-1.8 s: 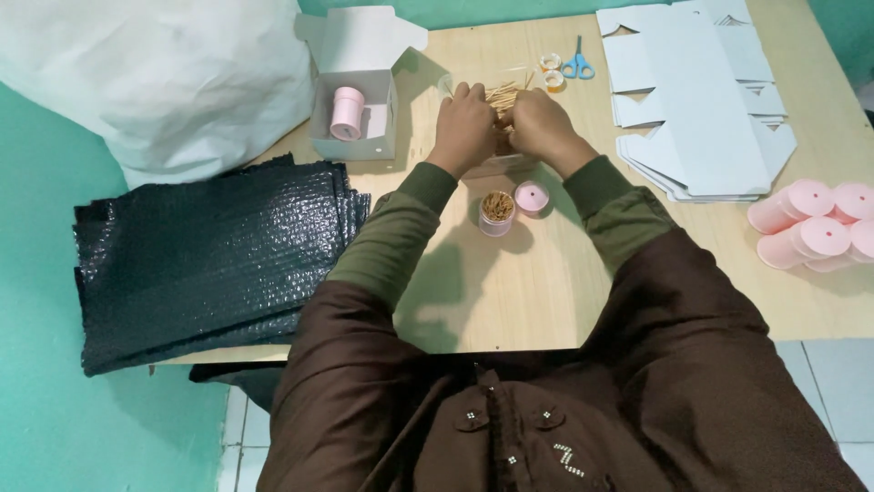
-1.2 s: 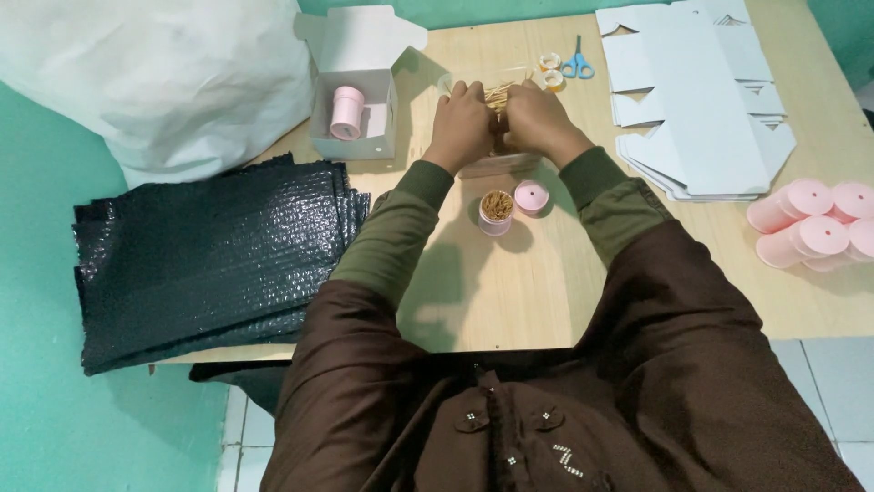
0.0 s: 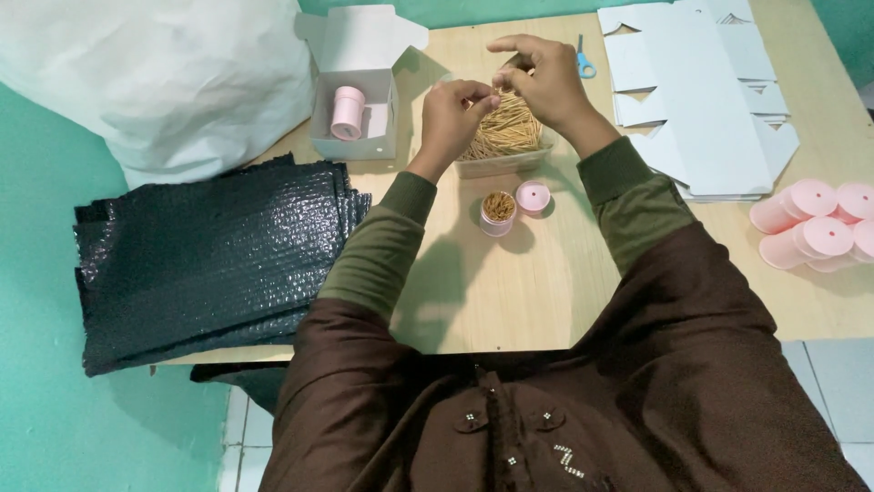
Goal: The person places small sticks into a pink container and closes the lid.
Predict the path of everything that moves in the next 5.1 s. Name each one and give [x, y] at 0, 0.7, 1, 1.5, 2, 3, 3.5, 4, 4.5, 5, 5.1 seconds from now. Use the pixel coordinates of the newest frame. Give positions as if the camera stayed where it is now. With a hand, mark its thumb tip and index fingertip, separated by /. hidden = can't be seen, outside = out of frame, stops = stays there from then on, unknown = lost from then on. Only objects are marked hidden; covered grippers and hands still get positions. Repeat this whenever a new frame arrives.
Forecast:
small bunch of toothpicks: [494, 92] [480, 86] [493, 135] [497, 203] [498, 209] hidden hidden hidden hidden hidden hidden
left hand: [499, 99]/[494, 103] [486, 96]/[485, 96] [508, 148]/[503, 136] [503, 212]/[498, 207] [501, 216]/[496, 194] [490, 139]/[491, 136] [488, 132]/[488, 130] [478, 87]/[464, 70] [505, 101]/[492, 68] [499, 92]/[485, 31] [497, 95]/[484, 34]
right hand: [504, 70]/[490, 46] [501, 75]/[497, 51] [492, 125]/[486, 111] [499, 201]/[498, 195] [516, 209]/[503, 198] [509, 139]/[514, 134] [517, 122]/[517, 131] [497, 89]/[501, 93] [497, 82]/[496, 81] stops

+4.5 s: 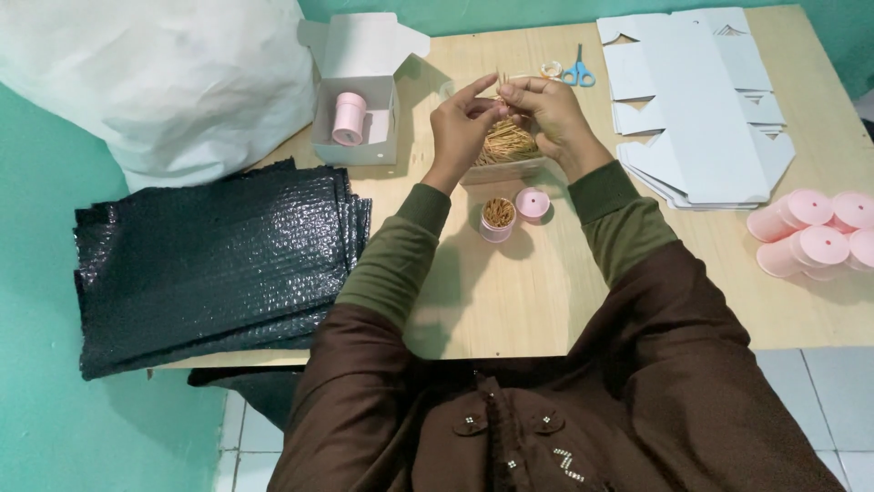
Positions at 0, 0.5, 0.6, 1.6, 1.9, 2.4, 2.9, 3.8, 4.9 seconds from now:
small bunch of toothpicks: [501, 93] [501, 88] [500, 89] [509, 147] [508, 201] [504, 213] [505, 210] hidden hidden
left hand: [507, 108]/[494, 75] [501, 99]/[487, 39] [499, 103]/[487, 42] [516, 157]/[483, 88] [507, 200]/[491, 148] [497, 208]/[485, 167] [508, 211]/[499, 217] [483, 137]/[491, 132] [497, 92]/[497, 93]
right hand: [499, 90]/[499, 88] [504, 92]/[506, 84] [502, 93]/[505, 88] [511, 144]/[517, 135] [505, 193]/[511, 171] [504, 208]/[503, 203] [513, 196]/[516, 191] [511, 132]/[514, 136] [500, 104]/[499, 104]

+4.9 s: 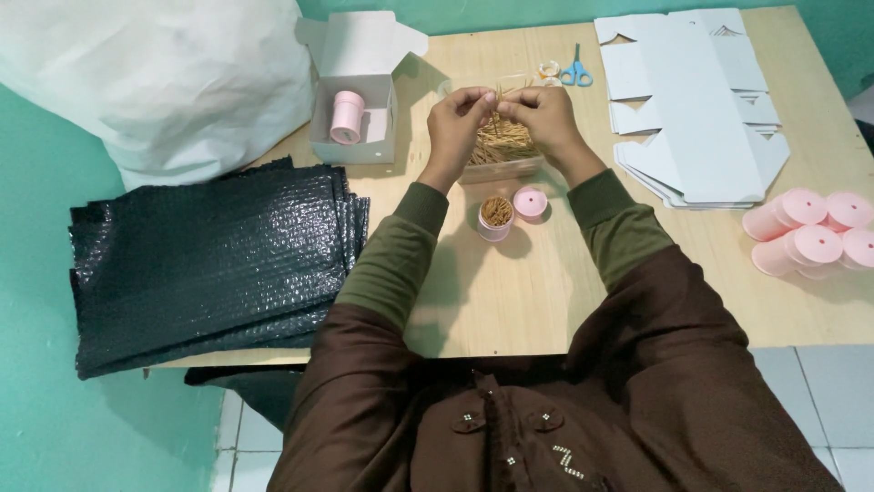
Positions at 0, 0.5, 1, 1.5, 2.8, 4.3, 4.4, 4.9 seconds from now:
small bunch of toothpicks: [496, 105] [490, 97] [503, 199] [498, 221] hidden hidden hidden hidden
small bunch of toothpicks: hidden hidden hidden hidden [504, 108] [494, 217] [493, 220] hidden
left hand: [493, 95]/[494, 95] [483, 95]/[483, 85] [506, 202]/[493, 159] [494, 215]/[486, 172] [493, 109]/[495, 79] [495, 215]/[473, 152] [476, 213]/[465, 148] [487, 141]/[498, 133]
right hand: [497, 106]/[495, 106] [500, 105]/[495, 85] [508, 195]/[501, 182] [502, 222]/[504, 219] [510, 107]/[511, 112] [497, 215]/[492, 209] [501, 224]/[494, 219] [504, 133]/[501, 131]

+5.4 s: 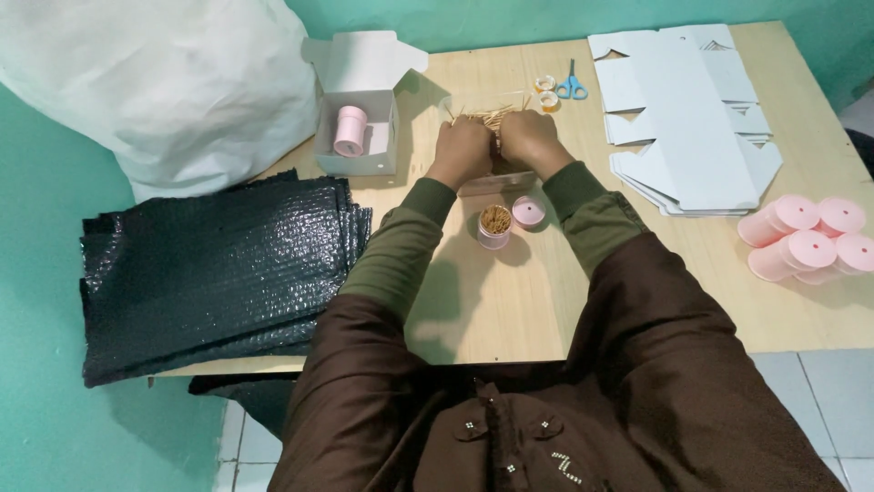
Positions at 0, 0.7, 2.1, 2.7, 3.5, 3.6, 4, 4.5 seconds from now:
small bunch of toothpicks: hidden [491, 119] [495, 230] hidden hidden hidden hidden hidden
small bunch of toothpicks: hidden hidden hidden hidden [500, 137] [498, 128] [493, 114] [495, 121]
left hand: [481, 154]/[486, 145] [467, 120]/[468, 113] [484, 229]/[488, 177] [493, 147]/[488, 153] [484, 134]/[494, 123] [475, 122]/[481, 107] [490, 117]/[486, 107] [498, 115]/[498, 104]
right hand: [509, 145]/[511, 142] [502, 127]/[503, 136] [503, 234]/[497, 230] [513, 148]/[512, 150] [507, 140]/[521, 150] [498, 135]/[511, 140] [492, 117]/[495, 120] [494, 124]/[497, 124]

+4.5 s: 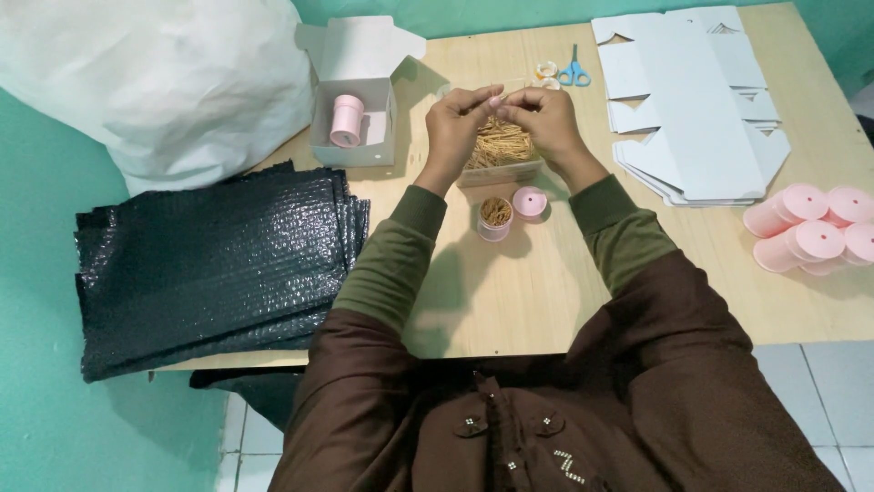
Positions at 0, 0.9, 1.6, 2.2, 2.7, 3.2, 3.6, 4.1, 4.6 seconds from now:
small bunch of toothpicks: [496, 105] [501, 147] [495, 217] [499, 219] hidden hidden hidden hidden hidden
small bunch of toothpicks: hidden hidden hidden hidden hidden hidden [492, 134] [488, 116] [501, 153]
left hand: [498, 99]/[498, 88] [511, 158]/[473, 101] [494, 210]/[471, 154] [475, 201]/[469, 170] [481, 156]/[485, 153] [477, 154]/[477, 154] [477, 141]/[473, 133] [496, 116]/[486, 106] [507, 160]/[504, 138]
right hand: [494, 109]/[497, 109] [505, 144]/[499, 131] [527, 221]/[499, 213] [531, 225]/[504, 222] [500, 147]/[500, 145] [492, 154]/[502, 145] [497, 142]/[507, 141] [493, 128]/[489, 120] [500, 176]/[498, 168]

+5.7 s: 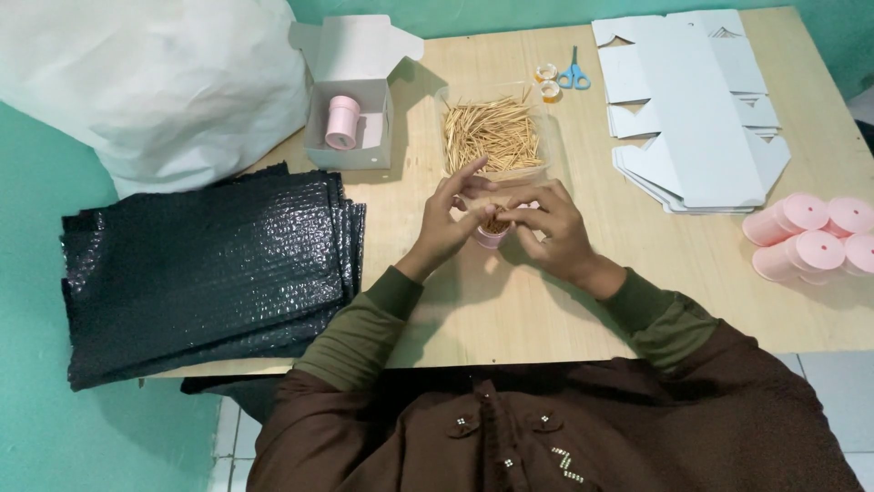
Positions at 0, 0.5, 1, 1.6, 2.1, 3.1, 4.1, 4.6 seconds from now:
small bunch of toothpicks: hidden hidden hidden [493, 102] [493, 108] [489, 108] [490, 212] hidden
left hand: [496, 212]/[484, 157] [485, 151]/[486, 128] [474, 136]/[474, 131] [496, 105]/[490, 109] [491, 104]/[490, 104] [480, 106]/[438, 56] [477, 201]/[456, 135] [491, 153]/[488, 149]
right hand: [517, 215]/[499, 215] [506, 133]/[500, 132] [488, 149]/[499, 145] [487, 110]/[491, 109] [494, 112]/[500, 111] [502, 112]/[503, 96] [514, 215]/[495, 212] [500, 155]/[510, 143]

